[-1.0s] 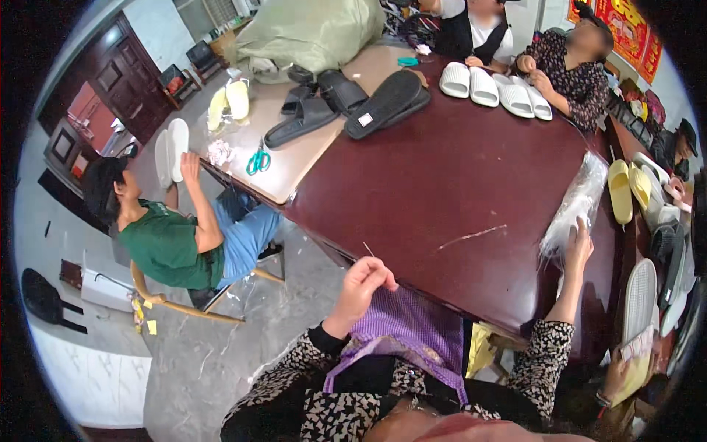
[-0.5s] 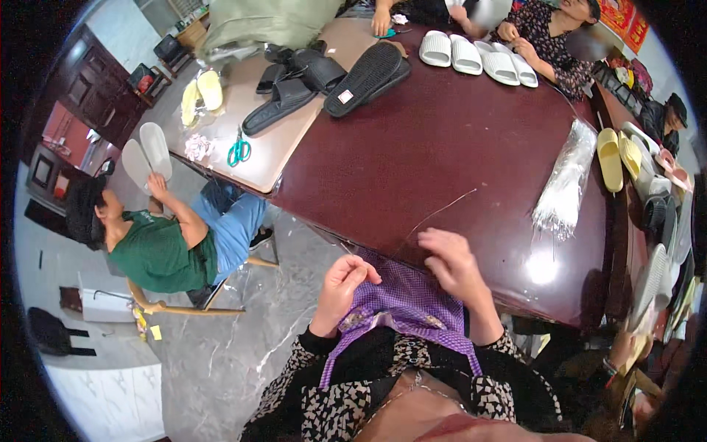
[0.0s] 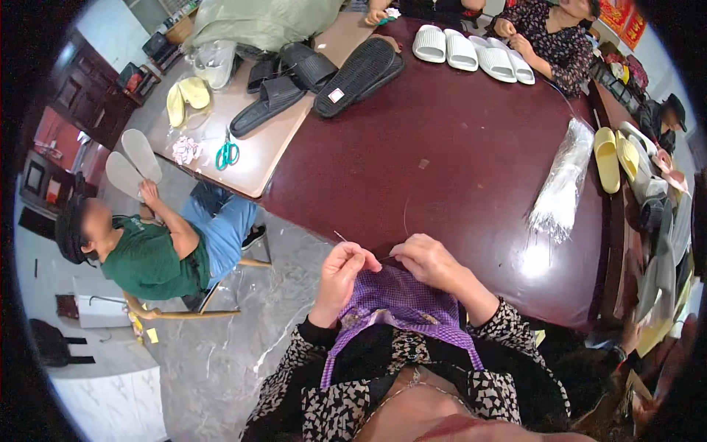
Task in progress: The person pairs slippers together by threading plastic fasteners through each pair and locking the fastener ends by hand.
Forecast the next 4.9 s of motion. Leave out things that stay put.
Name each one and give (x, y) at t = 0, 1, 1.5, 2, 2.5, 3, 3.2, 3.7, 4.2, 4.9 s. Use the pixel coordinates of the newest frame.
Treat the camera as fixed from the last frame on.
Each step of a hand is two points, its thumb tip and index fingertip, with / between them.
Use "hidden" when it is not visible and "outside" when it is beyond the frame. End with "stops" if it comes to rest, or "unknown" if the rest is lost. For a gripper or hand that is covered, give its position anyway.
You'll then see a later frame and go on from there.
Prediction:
pair of black slippers: (359, 76) (358, 73) (398, 79) (505, 129) (483, 139) (474, 130) (469, 133) (482, 148) (489, 156) (489, 156)
thin plastic fastener: (405, 219) (483, 181) (513, 166) (526, 218) (512, 235) (491, 233) (493, 232) (497, 240) (485, 205) hidden
metal threading needle: (342, 238) (384, 175) (460, 124) (541, 137) (543, 152) (544, 143) (543, 141) (534, 136) (422, 141) (397, 153)
left hand: (360, 255)/(363, 251) (338, 111)/(323, 82) (383, 100)/(380, 98) (453, 135)/(471, 152) (427, 135)/(451, 154) (425, 113)/(446, 132) (433, 116)/(433, 127) (454, 152)/(445, 156) (451, 177)/(452, 171) (428, 170)/(437, 171)
right hand: (401, 258)/(397, 252) (438, 206)/(438, 201) (476, 180)/(470, 177) (519, 177)/(514, 174) (518, 178)/(514, 175) (510, 174)/(506, 171) (510, 174)/(506, 170) (505, 175)/(501, 171) (467, 187)/(462, 187) (465, 185)/(465, 188)

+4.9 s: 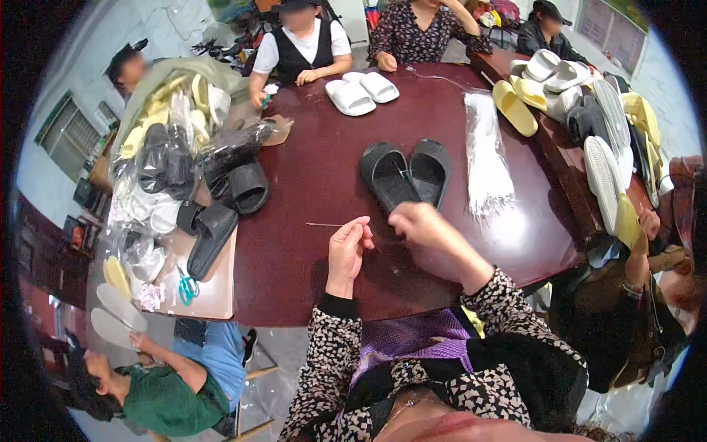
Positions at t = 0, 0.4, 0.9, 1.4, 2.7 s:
pair of black slippers: (404, 177) (402, 183) (403, 170) (538, 98) hidden
thin plastic fastener: hidden hidden (361, 257) (394, 282) hidden
metal threading needle: (325, 224) (319, 218) (309, 218) (320, 215) hidden
left hand: (358, 224)/(367, 220) (348, 221)/(357, 217) (339, 220)/(347, 215) (349, 218)/(357, 212) (379, 230)/(383, 233)
right hand: (396, 219)/(398, 220) (401, 165)/(415, 164) (406, 158)/(413, 159) (556, 94)/(555, 92) (377, 226)/(371, 221)

